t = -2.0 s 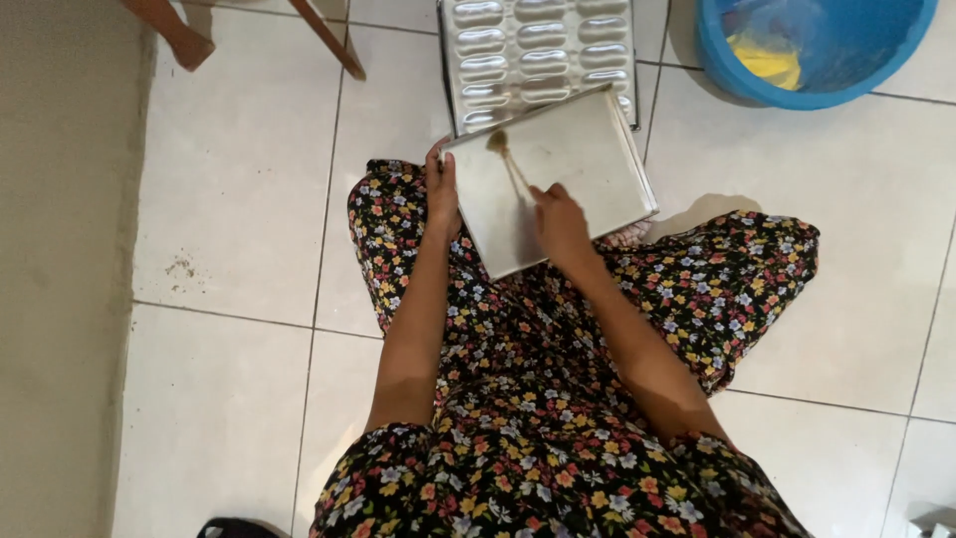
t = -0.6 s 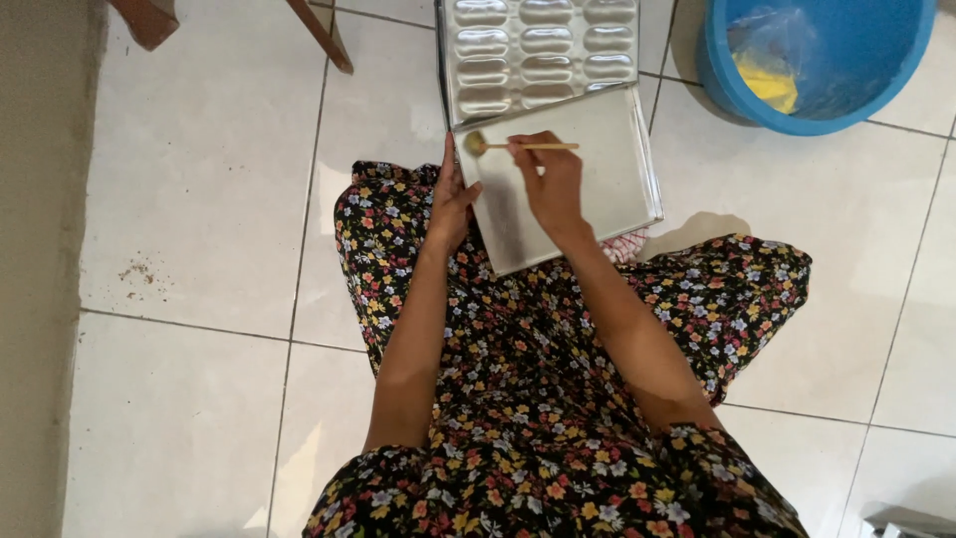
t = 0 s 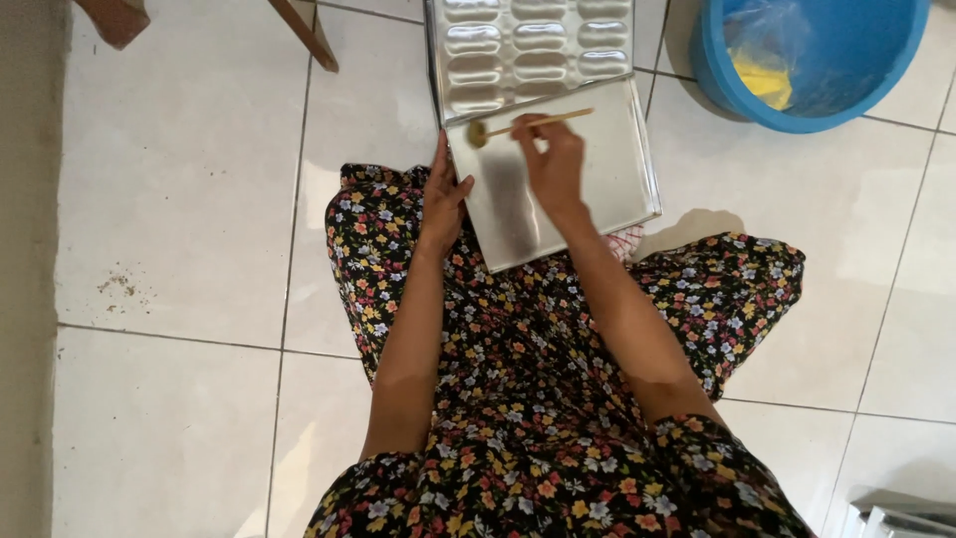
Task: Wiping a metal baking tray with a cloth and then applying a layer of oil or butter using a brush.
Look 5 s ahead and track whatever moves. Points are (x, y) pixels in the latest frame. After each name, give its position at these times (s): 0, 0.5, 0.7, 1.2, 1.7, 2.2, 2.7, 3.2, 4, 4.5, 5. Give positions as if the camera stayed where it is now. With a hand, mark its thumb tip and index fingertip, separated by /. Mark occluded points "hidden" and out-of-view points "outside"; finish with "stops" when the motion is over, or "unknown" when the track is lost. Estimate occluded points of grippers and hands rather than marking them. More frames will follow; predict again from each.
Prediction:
wooden-handled brush: (530, 124) (662, 88) (541, 130) (563, 134) (554, 120) (525, 213) (509, 212) (497, 151) (517, 205) (530, 134) (508, 169)
left hand: (472, 185)/(443, 131) (479, 187)/(451, 136) (472, 174)/(443, 136) (473, 176)/(448, 139) (473, 176)/(448, 141) (465, 162)/(451, 133) stops
right hand: (522, 127)/(520, 123) (650, 88)/(643, 88) (538, 125)/(532, 131) (559, 136)/(550, 139) (546, 121)/(540, 123) (514, 211)/(510, 213) (501, 217)/(500, 219) (493, 157)/(486, 159) (511, 216)/(506, 214) (512, 131)/(512, 132) (497, 169)/(497, 160)

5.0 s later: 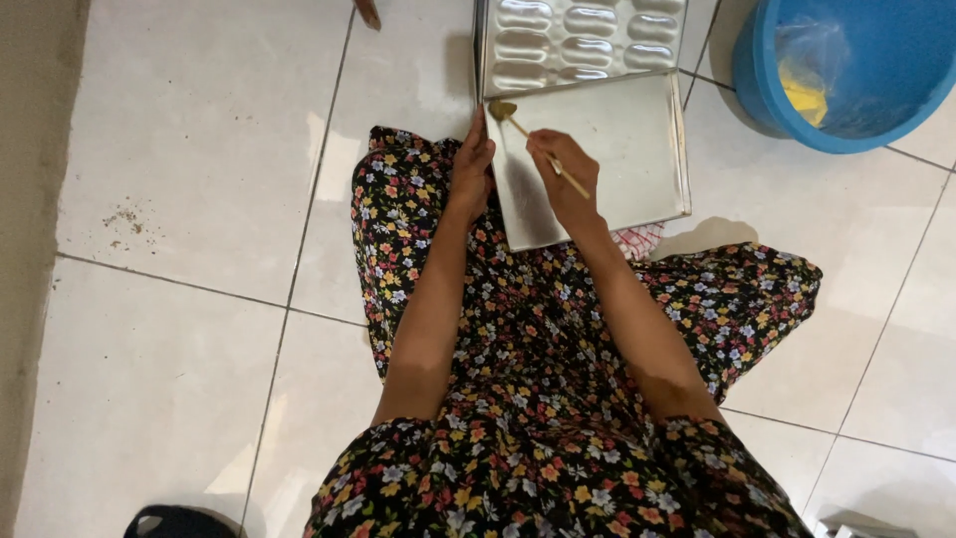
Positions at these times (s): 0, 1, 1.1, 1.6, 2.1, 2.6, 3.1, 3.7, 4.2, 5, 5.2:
wooden-handled brush: (542, 151) (569, 276) (561, 237) (564, 263) (562, 192) (554, 172) (573, 222) (590, 268) (598, 263) (596, 270) (581, 172)
right hand: (531, 149)/(533, 140) (548, 265)/(548, 260) (541, 225)/(540, 229) (547, 249)/(546, 245) (548, 186)/(547, 181) (540, 168)/(542, 156) (558, 208)/(559, 203) (575, 252)/(576, 245) (581, 256)/(582, 246) (580, 256)/(580, 249) (570, 164)/(570, 156)

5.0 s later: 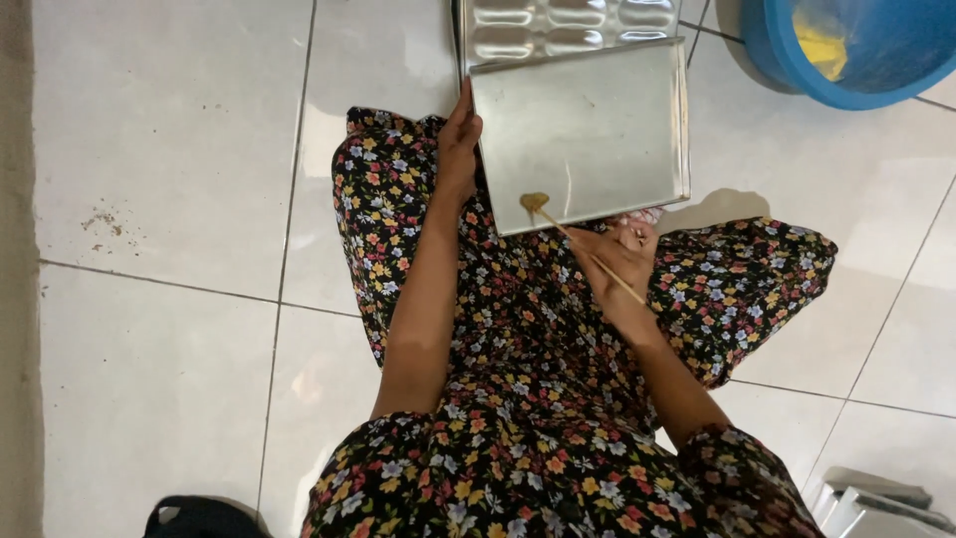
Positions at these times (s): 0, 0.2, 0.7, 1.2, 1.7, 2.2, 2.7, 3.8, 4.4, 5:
wooden-handled brush: (586, 250) (564, 149) (592, 248) (589, 224) (572, 133) (583, 154) (587, 265) (576, 160) (596, 128) (590, 97)
left hand: (482, 123)/(469, 81) (479, 123)/(469, 83) (483, 125)/(469, 86) (472, 125)/(461, 93) (471, 124)/(459, 94) (474, 123)/(461, 93) (477, 123)/(463, 92) (470, 131)/(466, 99) stops
right hand: (568, 237)/(567, 229) (551, 141)/(551, 133) (575, 235)/(576, 226) (582, 214)/(586, 212) (562, 132)/(566, 126) (570, 147)/(575, 147) (573, 248)/(575, 235) (570, 149)/(573, 144) (587, 124)/(592, 119) (576, 89)/(579, 86)

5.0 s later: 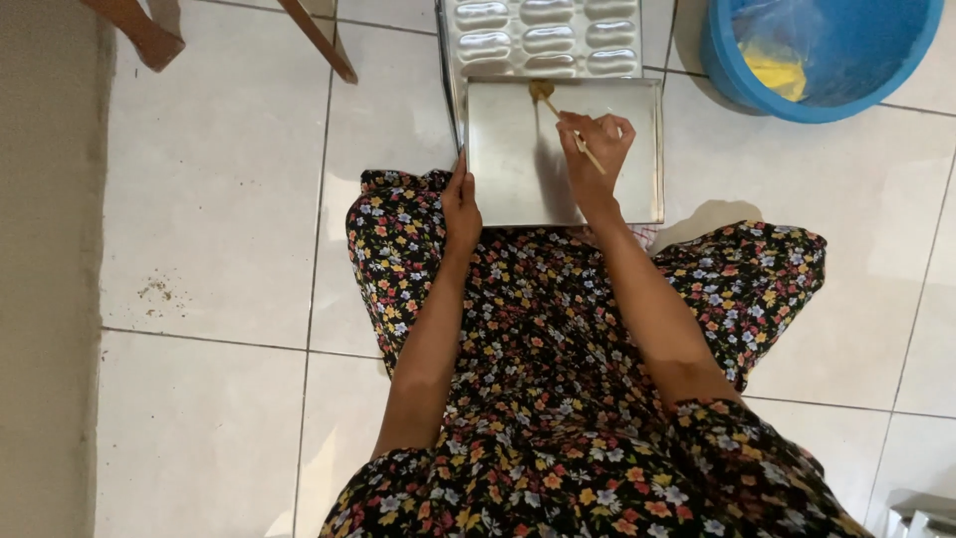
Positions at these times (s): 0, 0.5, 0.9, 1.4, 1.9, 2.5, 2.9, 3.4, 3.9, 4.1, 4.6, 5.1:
flat metal baking tray: (563, 152) (558, 142) (556, 142) (552, 146) (556, 145) (556, 137) (562, 147) (557, 137) stops
wooden-handled brush: (571, 130) (560, 154) (587, 221) (587, 225) (533, 176) (529, 211) (516, 114) (519, 110) (658, 100) (659, 113) (697, 203) (630, 195)
right hand: (557, 124)/(558, 121) (551, 139)/(560, 154) (582, 203)/(583, 204) (574, 216)/(580, 217) (524, 164)/(529, 171) (516, 213)/(515, 208) (497, 112)/(499, 105) (509, 102)/(510, 96) (650, 93)/(652, 86) (658, 106)/(656, 103) (682, 199)/(688, 204) (609, 203)/(609, 199)

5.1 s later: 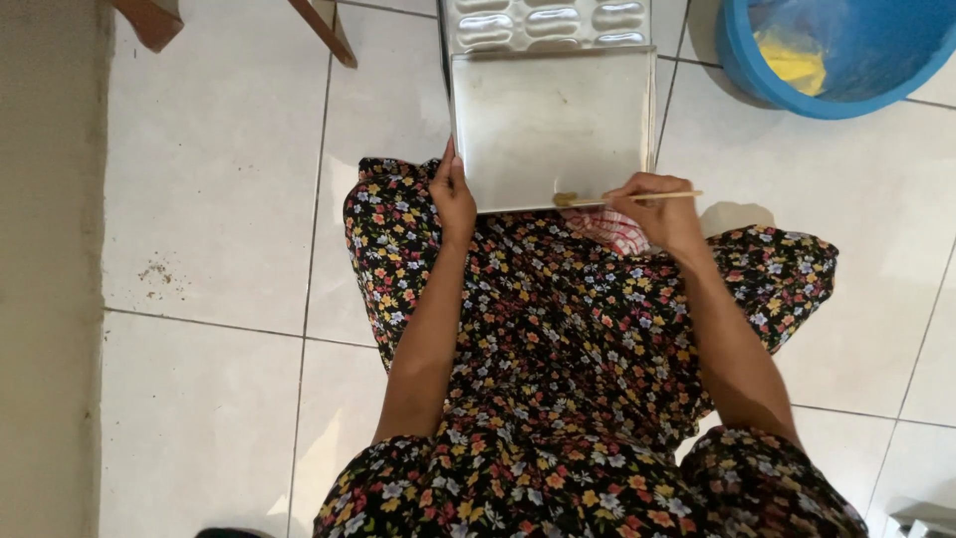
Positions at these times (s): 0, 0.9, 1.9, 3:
wooden-handled brush: (627, 197) (531, 126) (543, 100) (565, 158)
right hand: (606, 204)/(606, 201) (515, 123)/(517, 126) (527, 98)/(529, 93) (557, 147)/(560, 147)

